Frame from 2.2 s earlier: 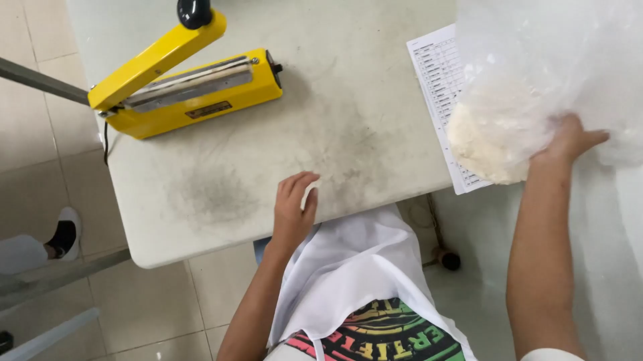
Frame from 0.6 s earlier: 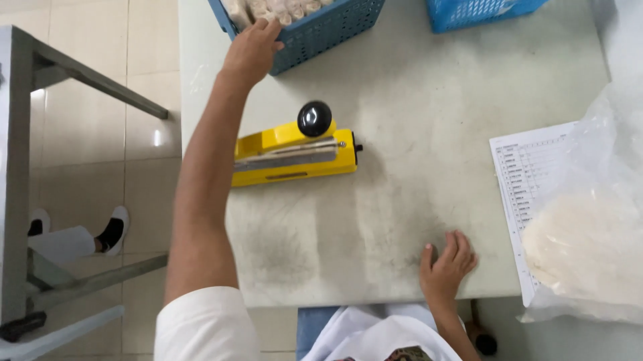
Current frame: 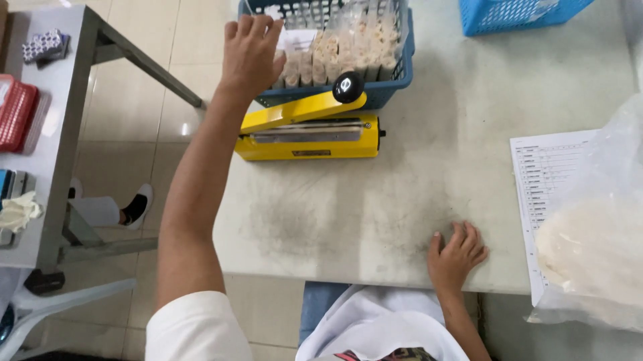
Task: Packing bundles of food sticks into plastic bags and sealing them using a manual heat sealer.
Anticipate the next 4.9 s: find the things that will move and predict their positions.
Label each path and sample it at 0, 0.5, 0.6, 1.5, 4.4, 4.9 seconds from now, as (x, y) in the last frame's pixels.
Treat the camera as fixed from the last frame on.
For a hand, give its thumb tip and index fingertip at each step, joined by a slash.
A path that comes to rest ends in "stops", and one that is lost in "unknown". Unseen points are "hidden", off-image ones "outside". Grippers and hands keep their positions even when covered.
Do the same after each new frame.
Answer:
bunch of paper labels: (294, 40) (273, 18) (269, 32) (345, 273) (237, 224) (237, 224)
left hand: (282, 51)/(280, 21) (274, 9)/(260, 30) (266, 20)/(268, 27) (344, 287)/(342, 247) (306, 220)/(301, 210) (308, 218)/(305, 210)
right hand: (440, 233)/(454, 225) (440, 232)/(454, 226) (440, 231)/(453, 226) (331, 260)/(324, 261) unknown

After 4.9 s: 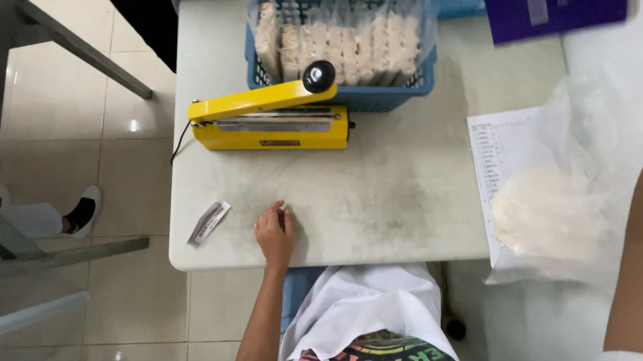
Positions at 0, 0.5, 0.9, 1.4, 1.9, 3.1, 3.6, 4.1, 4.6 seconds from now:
dark blue plastic basket: (342, 50) (342, 50) (342, 50) (342, 50) (342, 50) (327, 46) (333, 55) stops
purple spiral notebook: hidden (545, 81) (487, 147) stops
small clear plastic bag: hidden (612, 81) (507, 210) (484, 212) stops
stack of bagged food sticks: (320, 48) (320, 48) (320, 48) (320, 48) (320, 48) (317, 62) (313, 50) (324, 50) (313, 52)
left hand: (287, 212)/(284, 205) (288, 213)/(285, 208) (282, 217)/(283, 214) (286, 219)/(286, 216) (222, 78)/(221, 67) (332, 50)/(299, 42) (315, 48)/(295, 63) (345, 56)/(316, 19) (321, 42)/(298, 58)

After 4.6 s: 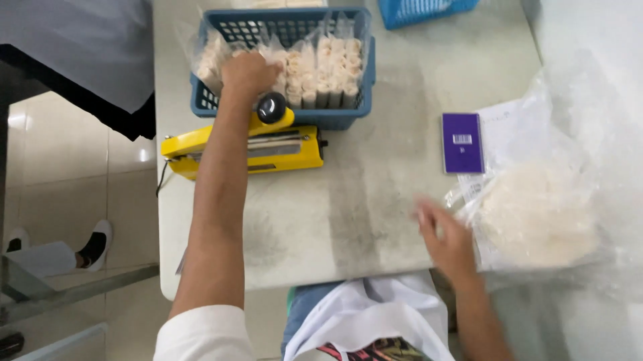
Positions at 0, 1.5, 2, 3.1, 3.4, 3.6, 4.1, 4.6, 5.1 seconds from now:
stack of bagged food sticks: (276, 70) (263, 36) (383, 181) (403, 242) (395, 242) (400, 237) (393, 245) (393, 250) (384, 239)
left hand: (282, 60)/(263, 78) (243, 4)/(224, 35) (346, 141)/(321, 176) (370, 206)/(361, 196) (330, 234)/(326, 225) (370, 279)/(371, 265) (393, 282)/(399, 255) (390, 285)/(394, 269) (399, 248)/(405, 223)
right hand: (424, 214)/(420, 196) (392, 201)/(391, 197) (407, 191)/(367, 173) (434, 216)/(418, 218) (436, 211)/(451, 203) (404, 202)/(405, 202) (377, 246)/(392, 240) (378, 236)/(379, 222) (410, 241)/(413, 210)

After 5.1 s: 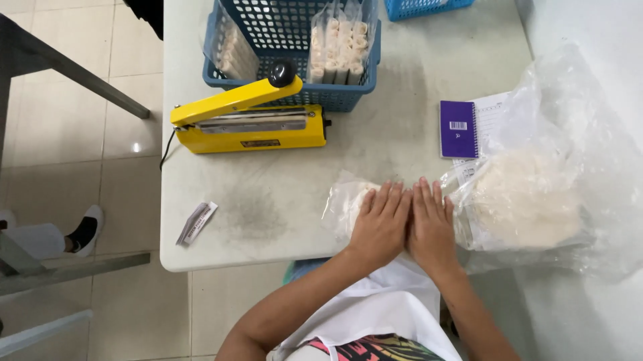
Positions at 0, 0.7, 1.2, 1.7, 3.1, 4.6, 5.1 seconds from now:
stack of bagged food sticks: (387, 213) (395, 201) (395, 192) (389, 205) (384, 197) (389, 211) (369, 227)
left hand: (402, 218)/(409, 194) (408, 211)/(409, 186) (407, 209)/(407, 187) (404, 212)/(406, 187) (421, 246)/(439, 209) (380, 221)/(388, 192) (343, 229)/(348, 240)
right hand: (412, 216)/(415, 188) (412, 215)/(411, 195) (408, 220)/(409, 198) (405, 217)/(421, 187) (394, 231)/(382, 203) (398, 215)/(406, 188) (360, 185)/(368, 182)

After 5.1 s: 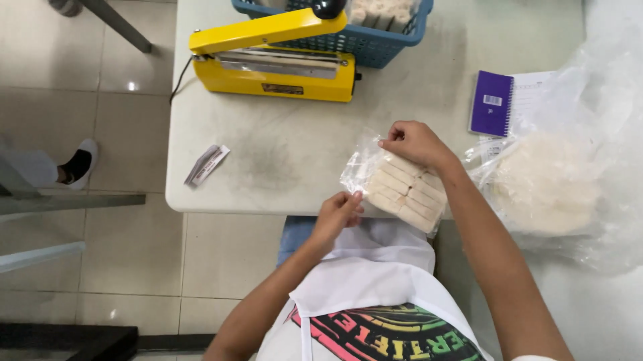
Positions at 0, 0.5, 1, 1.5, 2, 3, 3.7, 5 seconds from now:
yellow heat sealer: (274, 66) (274, 66) (269, 64) (274, 91) (284, 124) stops
single bag of food sticks: (402, 186) (385, 174) (249, 224) (229, 222) (245, 210) (270, 198) (315, 190) (291, 161)
left hand: (356, 190)/(358, 202) (349, 203)/(350, 203) (218, 242)/(227, 241) (197, 245)/(208, 244) (210, 227)/(224, 223) (251, 197)/(255, 197) (306, 191)/(304, 171) (280, 161)/(274, 142)
right hand: (380, 147)/(388, 145) (417, 143)/(419, 148) (292, 97)/(291, 59) (296, 120)/(295, 91) (304, 161)/(301, 123) (284, 188)/(277, 191) (346, 135)/(349, 137) (343, 88)/(346, 108)

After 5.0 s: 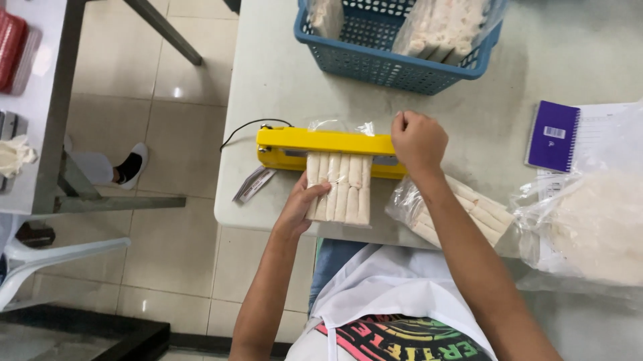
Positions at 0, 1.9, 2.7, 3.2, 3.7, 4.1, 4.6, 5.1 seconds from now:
large clear plastic bag: (598, 211) hidden hidden (602, 227) outside outside (605, 92) (605, 92)
single bag of food sticks: (340, 186) (333, 182) (340, 185) (340, 186) (336, 195) (335, 197) (340, 198) (341, 206)
stack of round wrappers: (600, 223) (600, 223) (600, 223) (600, 223) (600, 223) (600, 223) (612, 230) (606, 229)
left hand: (330, 186)/(323, 165) (323, 187)/(320, 169) (333, 190)/(330, 171) (333, 193)/(329, 177) (330, 204)/(327, 180) (330, 204)/(326, 186) (333, 204)/(330, 188) (334, 210)/(329, 193)

